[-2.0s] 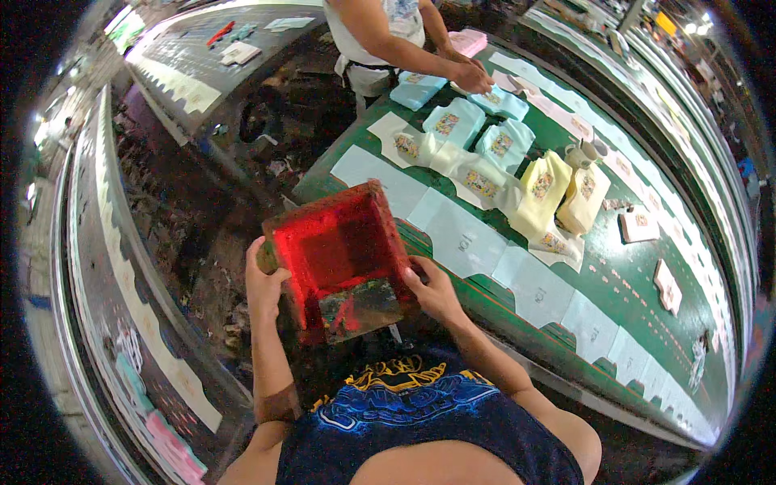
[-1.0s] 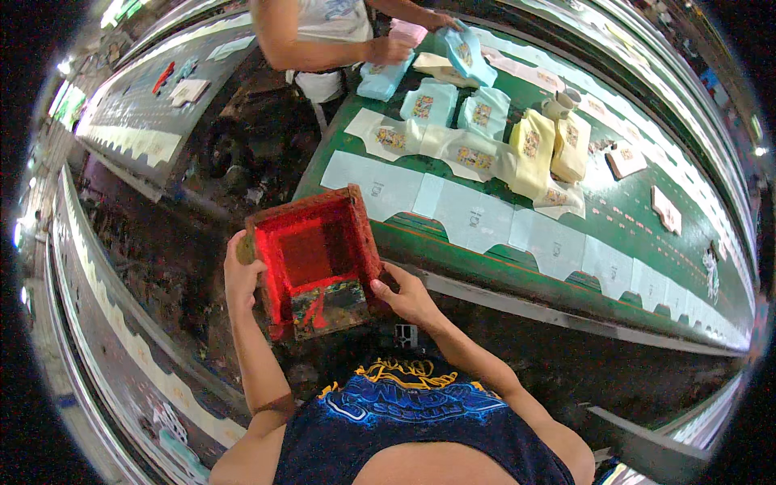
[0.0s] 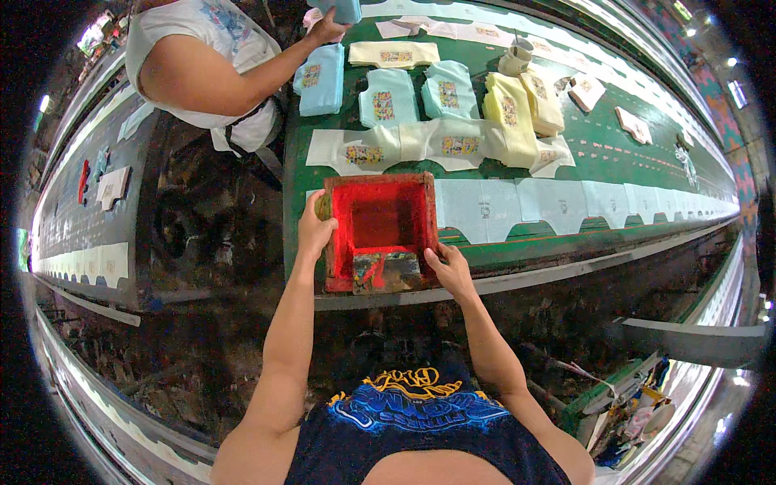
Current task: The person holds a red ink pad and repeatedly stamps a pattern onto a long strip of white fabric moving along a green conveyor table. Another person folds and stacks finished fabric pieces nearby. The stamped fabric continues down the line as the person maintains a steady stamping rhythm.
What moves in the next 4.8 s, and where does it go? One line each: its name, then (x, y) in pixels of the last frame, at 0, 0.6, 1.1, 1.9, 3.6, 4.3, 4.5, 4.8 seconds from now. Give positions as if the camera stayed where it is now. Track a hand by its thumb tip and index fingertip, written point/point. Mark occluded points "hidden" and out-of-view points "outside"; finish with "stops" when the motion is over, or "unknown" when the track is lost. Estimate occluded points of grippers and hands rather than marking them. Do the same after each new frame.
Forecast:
red-inked wooden printing screen frame: (381, 232) (380, 233) (380, 232) (316, 237) (380, 237) stops
ink-stained squeegee: (387, 270) (385, 272) (386, 271) (327, 278) (387, 274) (384, 257) (384, 266) (379, 211)
left hand: (333, 222)/(322, 189) (333, 222)/(323, 192) (336, 225)/(326, 193) (264, 237)/(252, 206) (335, 226)/(324, 194) stops
right hand: (424, 249)/(432, 242) (424, 254)/(432, 242) (429, 254)/(444, 245) (365, 271)/(374, 248) (432, 262)/(436, 253) (394, 269)/(388, 254) (393, 273)/(388, 261) (390, 221)/(387, 210)

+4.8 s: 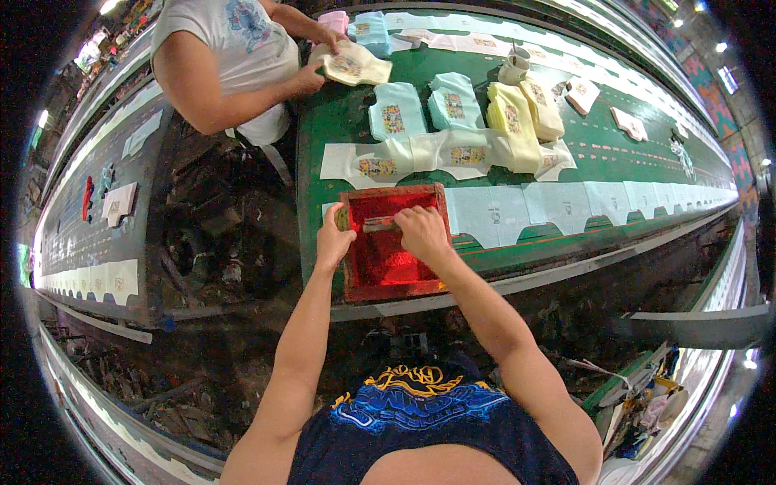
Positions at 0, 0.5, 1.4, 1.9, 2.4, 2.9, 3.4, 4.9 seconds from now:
red-inked wooden printing screen frame: (395, 242) (395, 242) (492, 228) (492, 228) (493, 229) (490, 229) (491, 229) (484, 229)
ink-stained squeegee: (394, 222) (397, 276) (497, 256) stops
left hand: (351, 233)/(339, 203) (350, 234)/(338, 206) (449, 219)/(437, 191) stops
right hand: (404, 231)/(401, 221) (403, 282)/(399, 272) (503, 263)/(501, 251) (505, 265)/(501, 252) (507, 265)/(503, 253) (503, 268)/(499, 255) (504, 268)/(500, 254) (505, 261)/(503, 251)

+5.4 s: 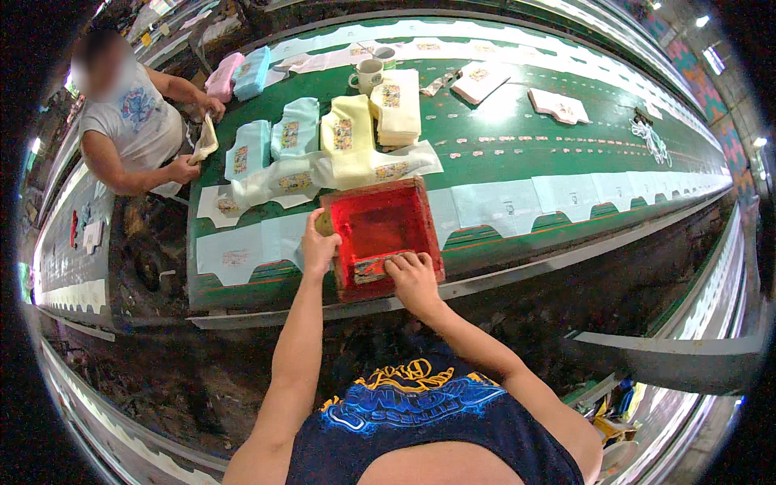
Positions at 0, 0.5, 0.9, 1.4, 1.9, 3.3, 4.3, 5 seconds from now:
red-inked wooden printing screen frame: (383, 238) (421, 233) (420, 235) (420, 235) (421, 235) (409, 232) (422, 234) (420, 236)
ink-stained squeegee: (387, 267) (424, 257) (424, 262) (423, 262) (425, 263) (411, 259) (425, 262) (427, 263)
left hand: (337, 239)/(324, 211) (374, 226)/(362, 199) (374, 229)/(363, 204) (374, 230)/(364, 201) (375, 231)/(364, 204) (359, 231)/(346, 203) (376, 231)/(364, 203) (380, 232)/(366, 205)
right hand: (397, 276)/(388, 263) (433, 264)/(427, 253) (432, 271)/(426, 258) (431, 271)/(425, 258) (432, 272)/(426, 259) (421, 268)/(414, 254) (433, 271)/(427, 258) (435, 271)/(429, 260)

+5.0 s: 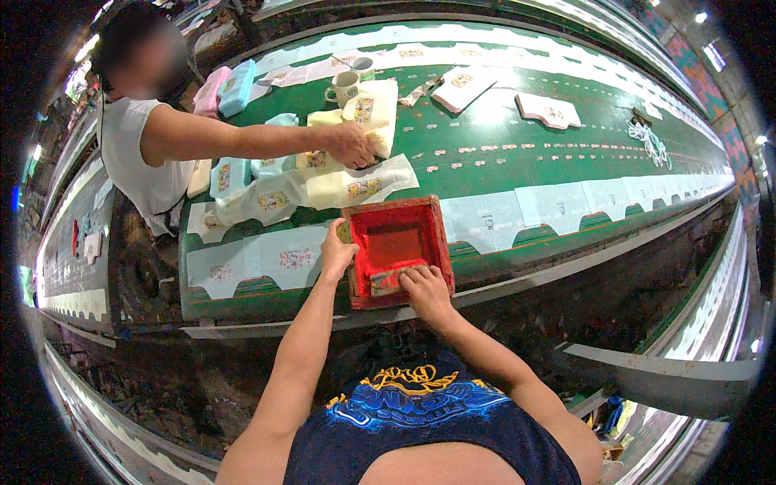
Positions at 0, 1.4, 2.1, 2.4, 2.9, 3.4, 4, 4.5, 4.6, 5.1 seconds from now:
red-inked wooden printing screen frame: (398, 251) (486, 234) (486, 233) (488, 234) (482, 235) (483, 235) (516, 223) (558, 219) stops
ink-stained squeegee: (401, 280) (490, 254) (493, 256) (494, 257) (495, 258) (483, 208) (522, 246) (565, 238) stops
left hand: (357, 247)/(344, 221) (444, 229)/(431, 202) (442, 229)/(427, 202) (445, 229)/(429, 203) (445, 229)/(430, 201) (449, 229)/(432, 201) (473, 221)/(460, 192) (524, 215)/(513, 188) stops
right hand: (409, 288)/(404, 277) (500, 261)/(494, 251) (501, 263)/(496, 252) (502, 264)/(497, 253) (503, 264)/(499, 254) (492, 213)/(487, 205) (528, 253)/(526, 244) (573, 244)/(568, 235) stops

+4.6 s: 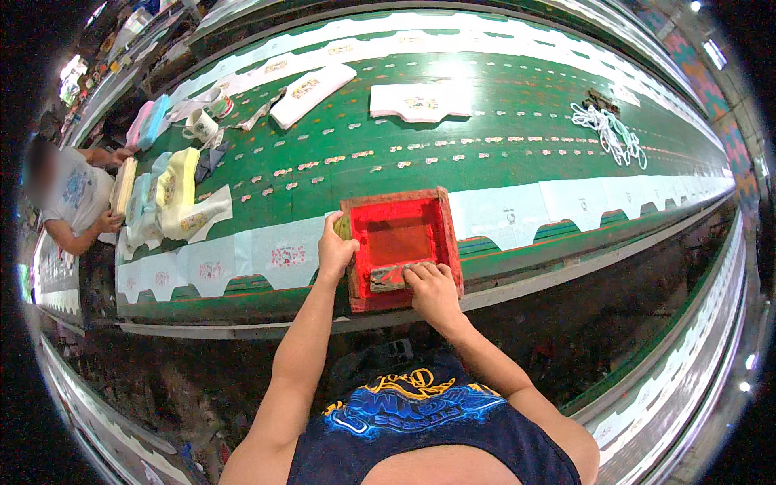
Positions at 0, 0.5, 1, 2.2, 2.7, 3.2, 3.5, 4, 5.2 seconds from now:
red-inked wooden printing screen frame: (400, 250) (400, 249) (401, 250) (404, 249) (496, 228) (509, 231) stops
ink-stained squeegee: (403, 276) (402, 278) (403, 281) (407, 276) (501, 252) (517, 253) (517, 253) (518, 252) (519, 260)
left hand: (355, 243)/(340, 211) (356, 244)/(341, 211) (355, 245)/(340, 214) (359, 244)/(344, 212) (449, 224)/(433, 193) (463, 226)/(447, 196) (463, 227)/(446, 197) (465, 226)/(450, 196) (470, 231)/(454, 200)
right hand: (416, 285)/(408, 273) (412, 288)/(406, 274) (418, 290)/(409, 278) (419, 285)/(410, 272) (511, 260)/(507, 250) (526, 259)/(521, 251) stops

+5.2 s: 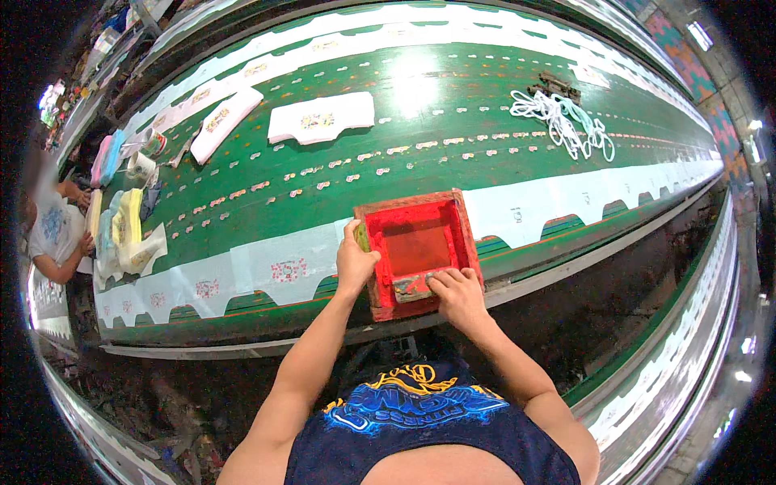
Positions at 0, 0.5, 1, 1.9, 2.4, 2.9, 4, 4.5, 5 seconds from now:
red-inked wooden printing screen frame: (418, 253) (419, 252) (417, 252) (419, 252) (460, 237) (519, 226) (508, 229) stops
ink-stained squeegee: (426, 286) (403, 223) (424, 240) (417, 278) (460, 262) (523, 249) (530, 259) (516, 209) (520, 240)
left hand: (376, 252)/(357, 220) (367, 226)/(358, 215) (365, 228)/(356, 216) (378, 244)/(356, 218) (413, 234)/(396, 202) (477, 221)/(462, 192) stops
right hand: (440, 287)/(433, 278) (419, 229)/(411, 222) (442, 240)/(433, 236) (431, 284)/(423, 271) (476, 270)/(466, 257) (533, 257)/(528, 246) (538, 264)/(535, 254) (526, 214)/(521, 206) (532, 244)/(524, 233)

